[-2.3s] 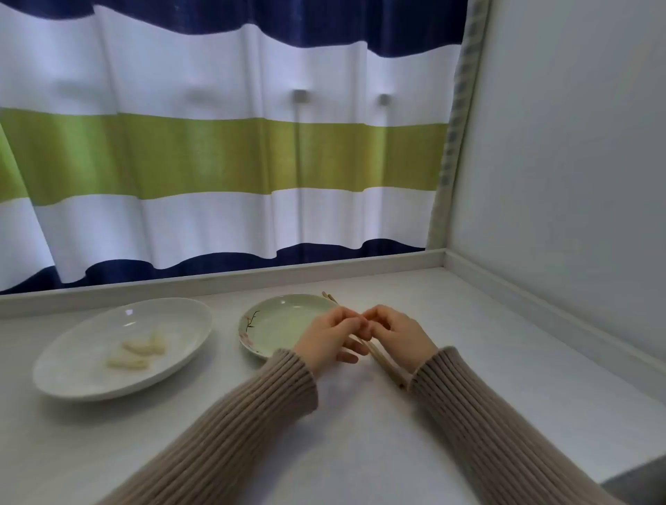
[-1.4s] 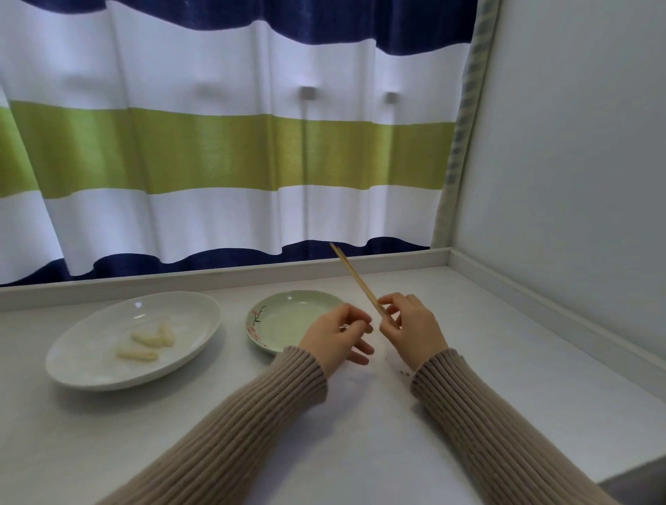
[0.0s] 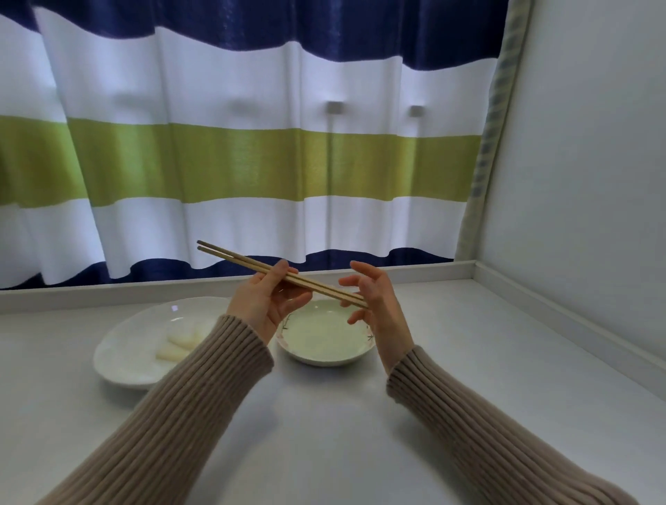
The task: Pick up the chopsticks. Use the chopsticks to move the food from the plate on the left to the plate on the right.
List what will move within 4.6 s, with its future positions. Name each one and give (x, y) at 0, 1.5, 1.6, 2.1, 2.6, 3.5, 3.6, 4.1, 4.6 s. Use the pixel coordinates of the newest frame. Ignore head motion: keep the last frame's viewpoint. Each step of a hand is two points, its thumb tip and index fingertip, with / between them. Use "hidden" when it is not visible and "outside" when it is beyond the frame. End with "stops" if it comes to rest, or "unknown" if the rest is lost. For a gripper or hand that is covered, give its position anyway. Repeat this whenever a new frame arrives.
pair of wooden chopsticks: (286, 277) (220, 285) (218, 286) (216, 291) (215, 288) (363, 275) (374, 279) (383, 297) (354, 284)
pale yellow food stick: (172, 355) (172, 355) (172, 355) (172, 355) (173, 347) (303, 318) (315, 322) (325, 339) (323, 338)
left hand: (289, 264)/(296, 271) (129, 287)/(147, 296) (131, 289)/(148, 297) (142, 292)/(158, 301) (168, 303)/(187, 292) (307, 283)/(328, 280) (321, 287)/(341, 286) (329, 306)/(348, 307) (285, 298)/(307, 297)
right hand: (358, 277)/(348, 266) (224, 240)/(212, 292) (221, 240)/(211, 292) (214, 250)/(212, 296) (218, 249)/(211, 289) (365, 236)/(352, 275) (378, 241)/(364, 279) (383, 258)/(371, 296) (363, 248)/(344, 280)

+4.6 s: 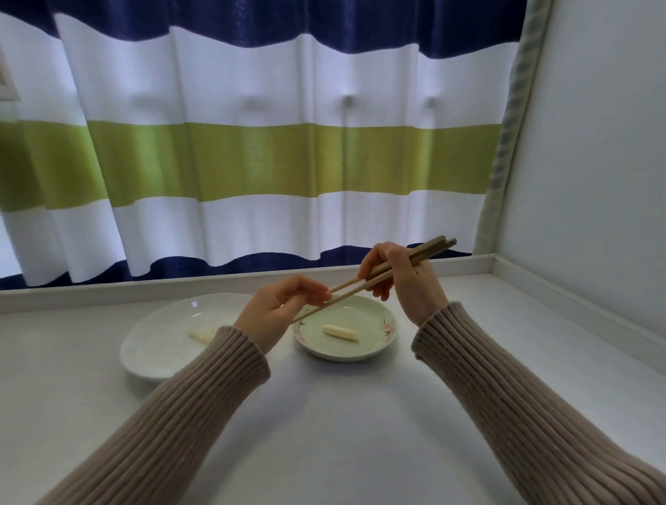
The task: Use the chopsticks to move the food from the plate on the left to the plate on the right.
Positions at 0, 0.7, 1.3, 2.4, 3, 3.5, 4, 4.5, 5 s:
pair of wooden chopsticks: (375, 279) (249, 283) (246, 290) (261, 276) (349, 260) (413, 278) (416, 285) (369, 277) (280, 293)
pale yellow food stick: (201, 336) (201, 336) (202, 337) (210, 321) (289, 301) (357, 314) (361, 324) stops
left hand: (304, 293)/(326, 293) (173, 291)/(196, 289) (170, 285)/(203, 295) (184, 275)/(219, 291) (275, 253)/(302, 274) (349, 269)/(371, 291) (352, 273)/(374, 296) (291, 262)/(318, 282) (171, 276)/(209, 291)
right hand: (382, 242)/(363, 275) (256, 246)/(240, 278) (248, 251)/(237, 289) (266, 238)/(253, 276) (356, 220)/(340, 260) (423, 241)/(406, 279) (427, 244)/(406, 284) (385, 239)/(360, 277) (294, 256)/(273, 290)

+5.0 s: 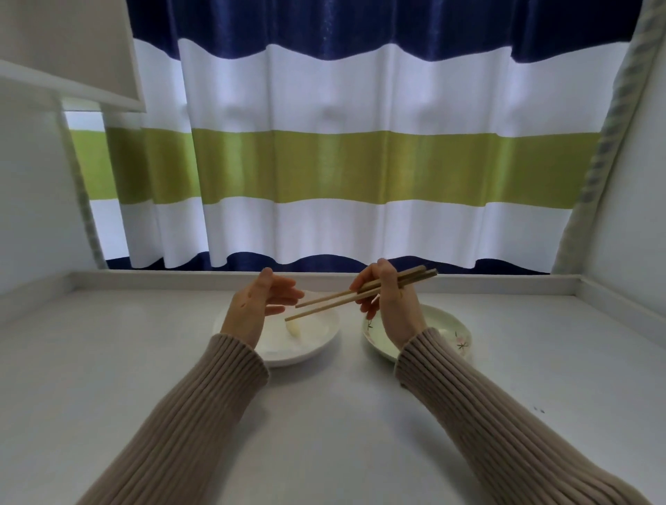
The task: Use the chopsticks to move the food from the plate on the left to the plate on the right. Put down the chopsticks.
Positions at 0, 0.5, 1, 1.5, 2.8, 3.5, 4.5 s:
pair of wooden chopsticks: (362, 294) (362, 308) (361, 311) (365, 302) (511, 322) (534, 308) (504, 352)
pale yellow food stick: (293, 326) hidden hidden hidden (421, 346) hidden hidden
left hand: (265, 269)/(294, 286) (317, 326)/(325, 320) (317, 324)/(325, 319) (297, 310)/(317, 305) (422, 314)/(444, 319) (463, 297)/(488, 294) (472, 314)/(489, 314)
right hand: (378, 259)/(355, 291) (372, 281)/(351, 307) (369, 283)/(349, 309) (380, 270)/(356, 299) (537, 281)/(504, 317) (557, 285)/(514, 297) (498, 354)/(487, 341)

